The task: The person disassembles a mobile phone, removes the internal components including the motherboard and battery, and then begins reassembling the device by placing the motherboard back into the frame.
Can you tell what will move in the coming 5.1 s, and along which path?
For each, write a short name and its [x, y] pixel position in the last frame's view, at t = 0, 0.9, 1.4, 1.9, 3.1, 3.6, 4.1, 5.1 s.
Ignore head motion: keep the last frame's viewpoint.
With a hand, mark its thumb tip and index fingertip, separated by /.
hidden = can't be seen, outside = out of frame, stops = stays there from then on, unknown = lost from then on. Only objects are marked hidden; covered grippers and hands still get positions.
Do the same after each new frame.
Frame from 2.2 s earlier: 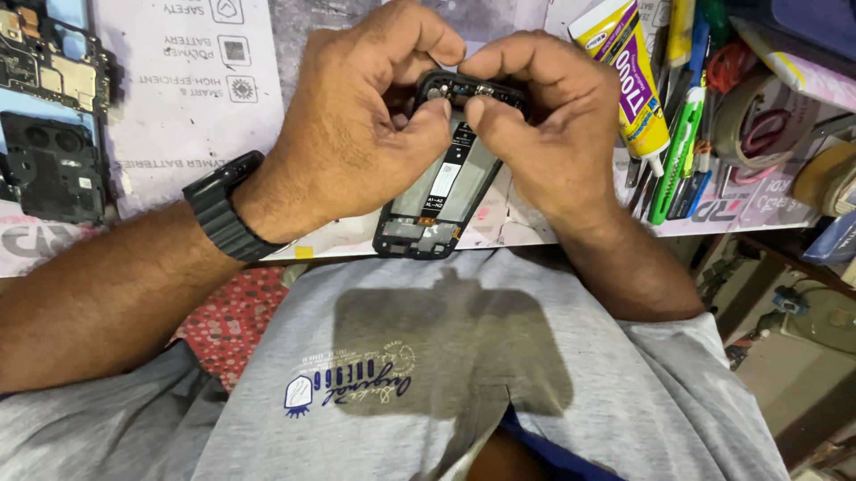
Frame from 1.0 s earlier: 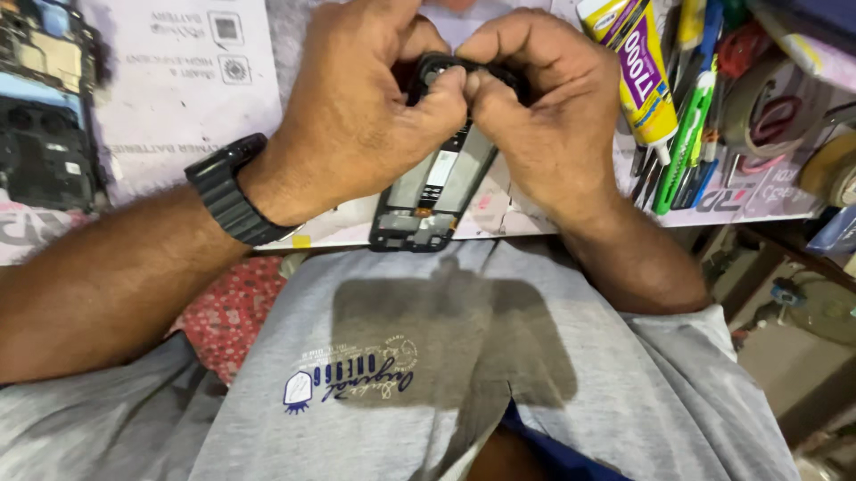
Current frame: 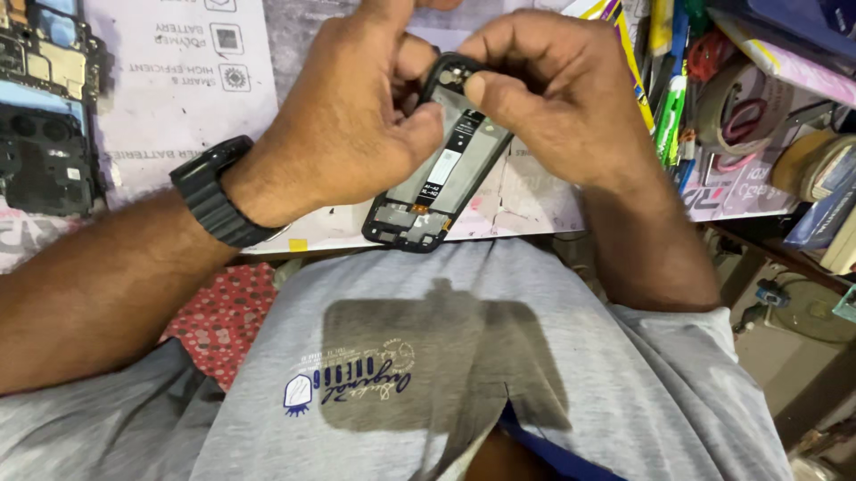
black phone frame: [443, 155] [467, 151] [481, 123] [477, 117] [476, 104] [474, 108] [468, 117] [444, 109]
left hand: [430, 95]/[449, 2] [269, 52]/[322, 51] [449, 142]/[453, 122] [441, 153]/[460, 111] [469, 124]/[439, 87] [460, 122]/[442, 78] [464, 125]/[459, 44] [436, 99]/[427, 73]
right hand: [475, 81]/[468, 72] [617, 97]/[627, 129] [550, 190]/[549, 123] [469, 170]/[482, 110] [478, 131]/[487, 80] [506, 100]/[492, 69] [502, 105]/[491, 75] [556, 98]/[596, 48]

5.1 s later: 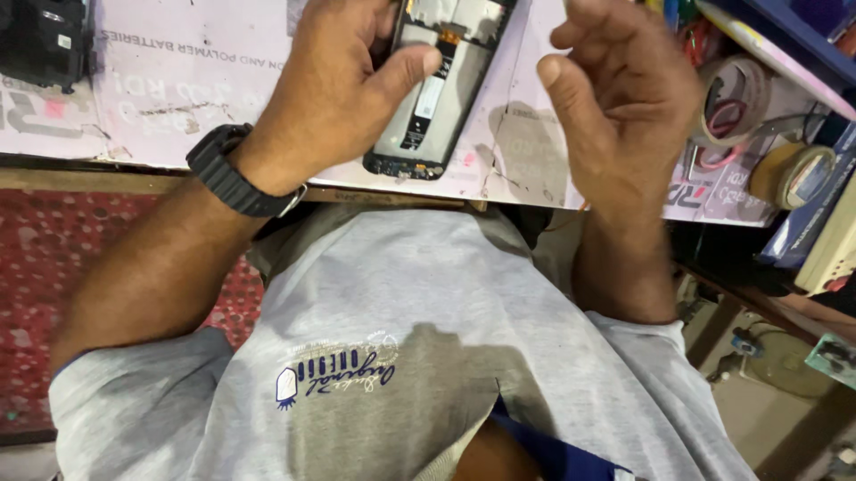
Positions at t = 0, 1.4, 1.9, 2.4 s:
black phone frame: [439, 67] [543, 147] stops
right hand: [541, 56]/[576, 7] outside outside outside

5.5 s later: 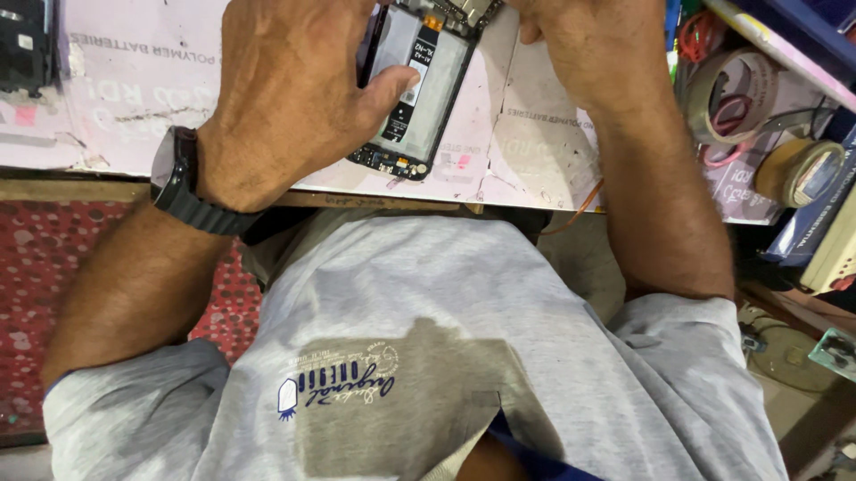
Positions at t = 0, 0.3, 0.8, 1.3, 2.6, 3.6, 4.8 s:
black phone frame: [417, 64] [409, 81] stops
phone motherboard: [463, 11] [450, 2] [454, 24] [449, 13] outside outside outside
left hand: [402, 78]/[374, 12] [410, 48]/[376, 1] outside outside outside/[401, 11] outside outside
right hand: outside/[519, 5] outside outside outside outside/[516, 4] outside [483, 10]/outside

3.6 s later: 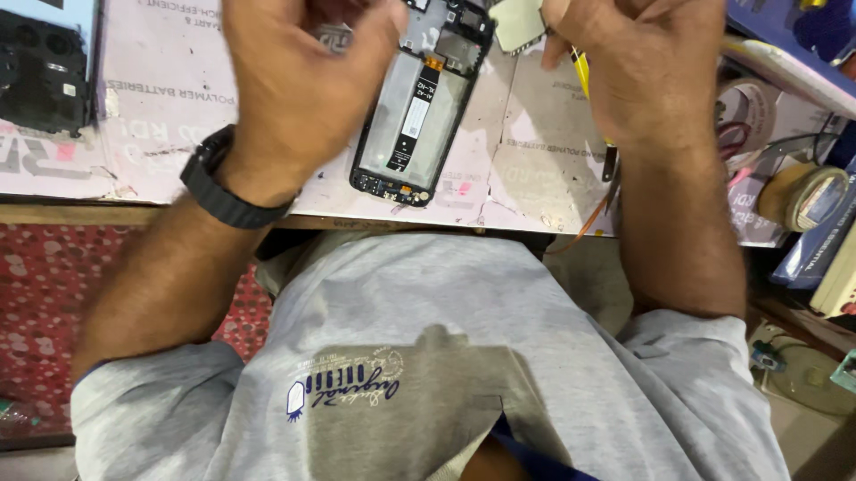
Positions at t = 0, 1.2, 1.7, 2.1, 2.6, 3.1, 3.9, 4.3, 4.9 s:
black phone frame: [421, 99] [421, 99] [421, 99] [421, 99] [421, 99] [401, 87] [406, 81] [413, 77] [412, 86]
phone motherboard: [519, 16] [437, 3] [438, 9] [444, 14] [452, 22] [436, 23] [418, 13] [425, 13] [428, 23]
left hand: [393, 1]/[373, 20] [393, 2]/outside [399, 8]/outside outside/[376, 5] [365, 145]/[354, 71] [369, 120]/[350, 52] [404, 110]/[378, 25] [408, 102]/[370, 7] [411, 98]/outside
right hand: outside/[562, 0] [483, 32]/outside [486, 19]/outside [489, 14]/[495, 0] [501, 10]/[508, 13] [478, 4]/[489, 22] [458, 4]/outside [460, 6]/outside [463, 15]/[481, 22]

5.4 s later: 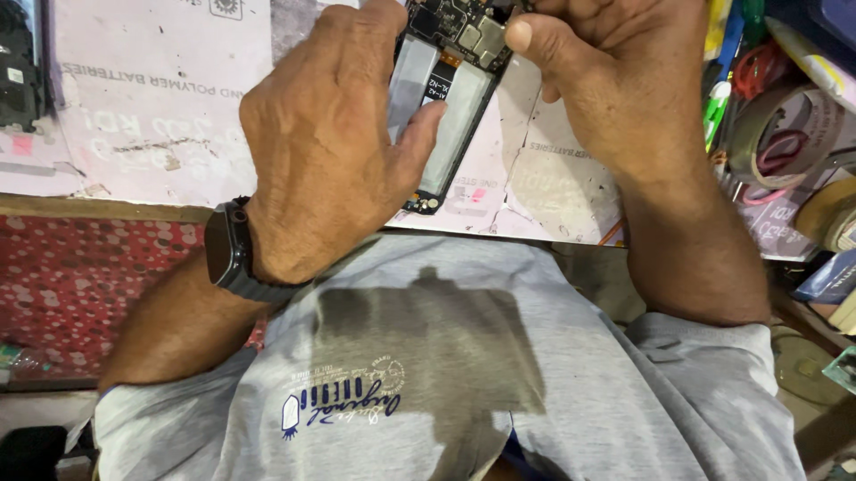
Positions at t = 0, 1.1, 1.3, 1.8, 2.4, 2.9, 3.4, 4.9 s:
black phone frame: [443, 99] [448, 98] [448, 95] [451, 82] [458, 110] [450, 104] stops
phone motherboard: [461, 27] [469, 22] [471, 19] [485, 3] [497, 35] [478, 35] [484, 36] [479, 42]
left hand: [426, 111]/[395, 6] [436, 120]/[393, 34] [425, 200]/[391, 77] [401, 197]/[381, 90] [459, 58]/[430, 1] [442, 48]/[453, 21] [457, 22]/[439, 27] [462, 31]/[451, 32]
right hand: [510, 23]/[536, 26] [523, 23]/[542, 31] [519, 24]/[540, 18] [507, 38]/[566, 30] [491, 86]/[515, 11] [505, 58]/outside [517, 50]/[527, 2] [504, 6]/outside

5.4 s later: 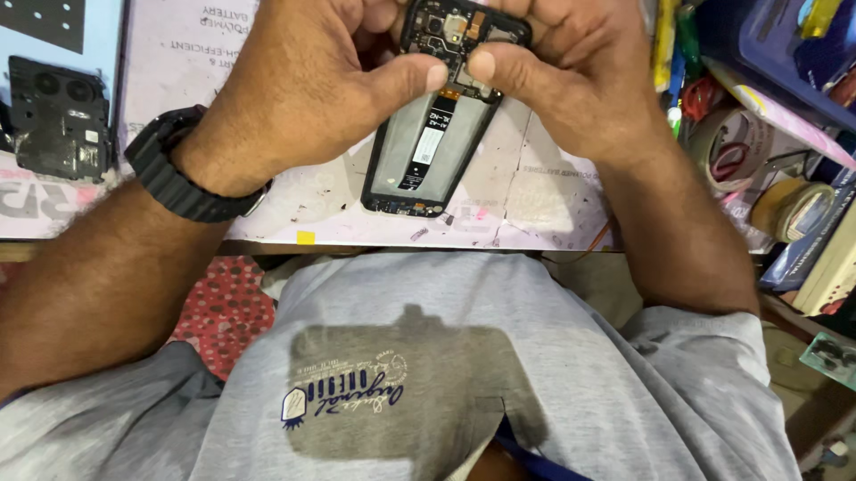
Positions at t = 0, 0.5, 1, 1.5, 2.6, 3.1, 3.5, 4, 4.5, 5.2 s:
black phone frame: [437, 112] [437, 114] [436, 115] [435, 120] [432, 123] [432, 128] [434, 128] [434, 129] [432, 130] [436, 124]
phone motherboard: [461, 51] [460, 52] [461, 55] [459, 58] [455, 61] [456, 66] [458, 66] [457, 69] [454, 71] [459, 65]
left hand: [441, 72]/[411, 58] [436, 71]/[416, 67] [432, 68]/[411, 60] [432, 87]/[375, 73] [434, 91]/[394, 81] [437, 96]/[388, 78] [425, 101]/[371, 78] [432, 106]/[373, 81] [435, 102]/[402, 80] [430, 135]/[426, 63]
right hand: [473, 61]/[505, 57] [476, 68]/[542, 78] [471, 98]/[510, 90] [469, 84]/[506, 97] [471, 104]/[492, 87] [462, 107]/[475, 54] [463, 112]/[476, 49] [459, 106]/[468, 43] [463, 114]/[467, 51] [464, 101]/[479, 46]

